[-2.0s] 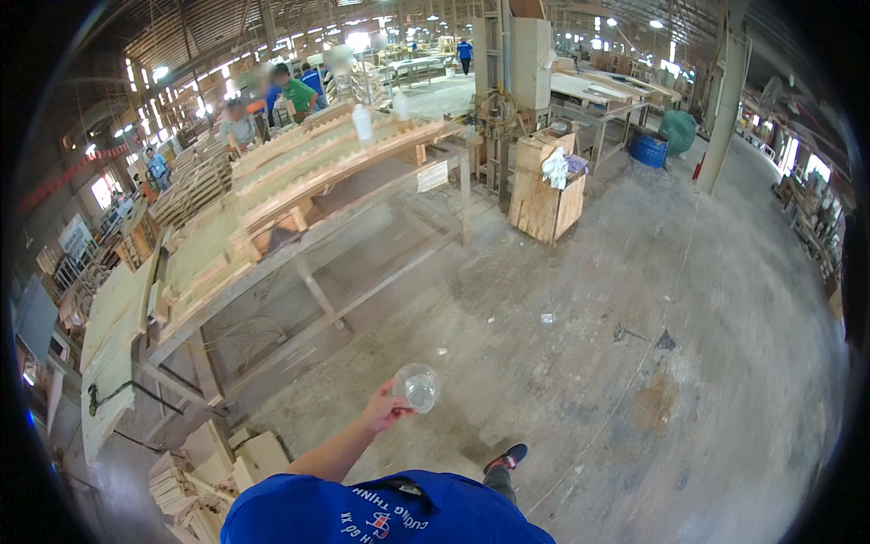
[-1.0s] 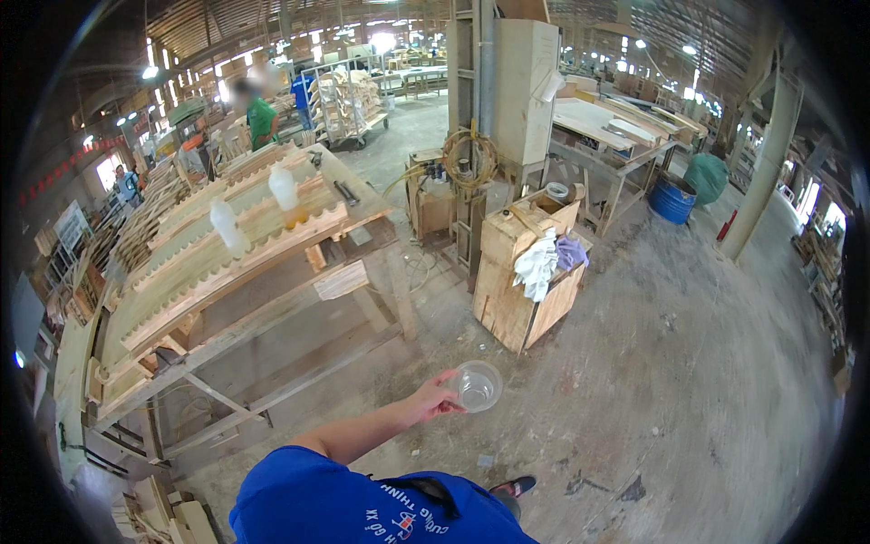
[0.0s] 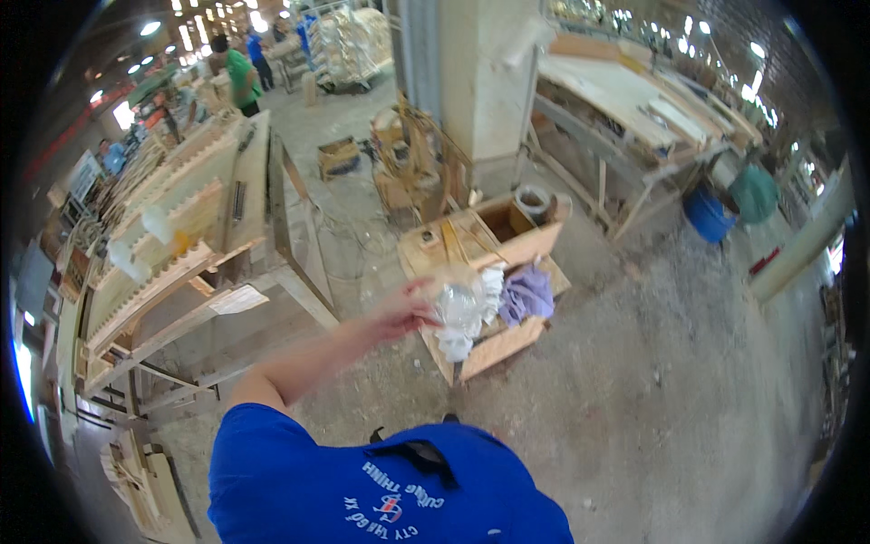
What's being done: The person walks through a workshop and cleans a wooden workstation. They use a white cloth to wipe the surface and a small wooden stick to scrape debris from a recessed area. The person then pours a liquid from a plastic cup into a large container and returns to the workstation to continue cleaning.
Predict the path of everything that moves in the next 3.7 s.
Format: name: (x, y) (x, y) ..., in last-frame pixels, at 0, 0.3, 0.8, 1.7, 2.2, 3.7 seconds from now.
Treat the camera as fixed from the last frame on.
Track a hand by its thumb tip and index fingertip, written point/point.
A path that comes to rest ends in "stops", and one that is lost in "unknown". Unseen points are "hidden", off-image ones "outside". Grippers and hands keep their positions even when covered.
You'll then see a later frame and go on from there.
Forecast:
clear plastic cup: (455, 299) (466, 229) (505, 174) (533, 191) stops
left hand: (431, 307)/(433, 279) (448, 240)/(443, 219) (489, 184)/(478, 171) (525, 197)/(513, 188) (523, 207)/(512, 196) (505, 309)/(499, 315)
right hand: (529, 496)/(530, 499) (551, 472)/(551, 477) (591, 357)/(592, 360) (619, 339)/(619, 343) (620, 342)/(620, 346) (569, 301)/(570, 304)

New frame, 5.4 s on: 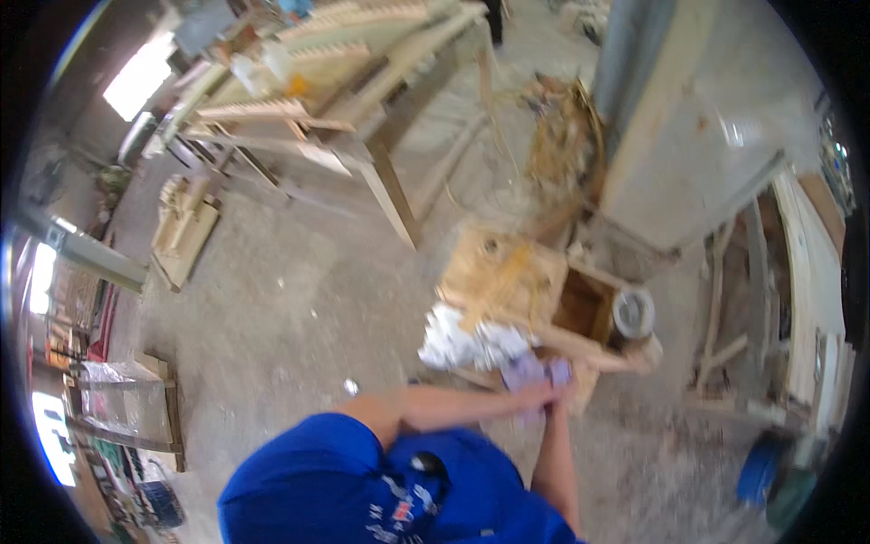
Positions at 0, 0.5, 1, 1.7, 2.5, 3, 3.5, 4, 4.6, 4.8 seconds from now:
sliding wooden lid: (500, 276) (500, 276) (505, 276) (473, 255) (461, 257) (450, 253) (426, 245) stops
small knife with pale handle: hidden hidden (574, 243) (582, 248) (522, 295) (547, 290) (508, 259) hidden hidden hidden
left hand: (564, 389)/(568, 384) (474, 292)/(470, 274) (491, 259)/(496, 242) (457, 255)/(460, 235) (427, 273)/(429, 288) (404, 256)/(411, 268) (381, 250)/(388, 262) stops
right hand: (565, 364)/(558, 357) (577, 361)/(582, 357) (580, 252)/(589, 244) (601, 264)/(598, 271) (532, 313)/(526, 320) (555, 303)/(553, 308) (513, 259)/(514, 263) (491, 249)/(491, 247) (486, 257)/(489, 261) (487, 259)/(491, 266)

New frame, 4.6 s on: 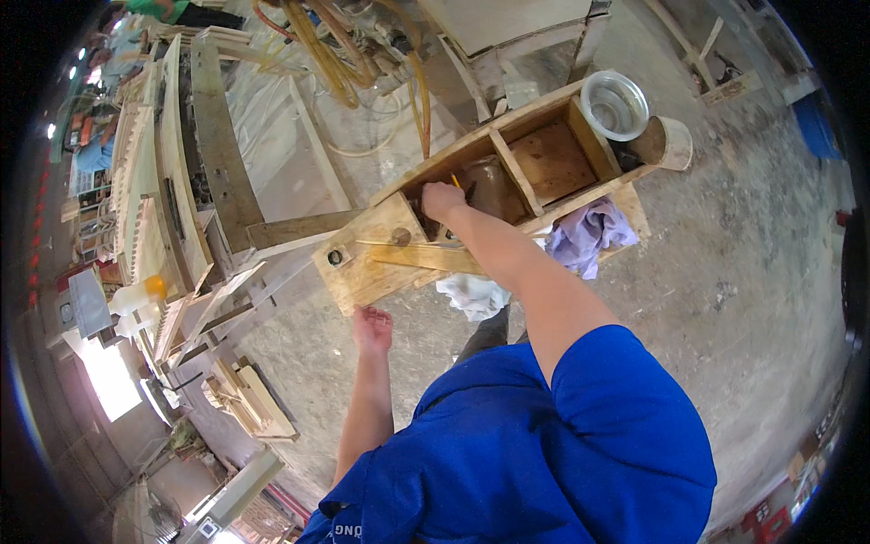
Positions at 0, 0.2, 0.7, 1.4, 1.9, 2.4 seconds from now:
sliding wooden lid: (371, 253) (374, 253) (379, 252) (382, 252) (409, 232) (406, 233)
flat wooden slat: (424, 257) (424, 257) (424, 257) (424, 257) (417, 249) (425, 234)
left hand: (353, 303)/(366, 306) (354, 300)/(362, 300) (350, 304)/(348, 303) (343, 297)/(343, 288) (364, 281)/(365, 269) (363, 281)/(362, 270)
right hand: (424, 200)/(430, 197) (426, 201)/(437, 198) (493, 204)/(495, 202) (491, 198)/(498, 188) (465, 258)/(470, 220) (472, 247)/(479, 208)

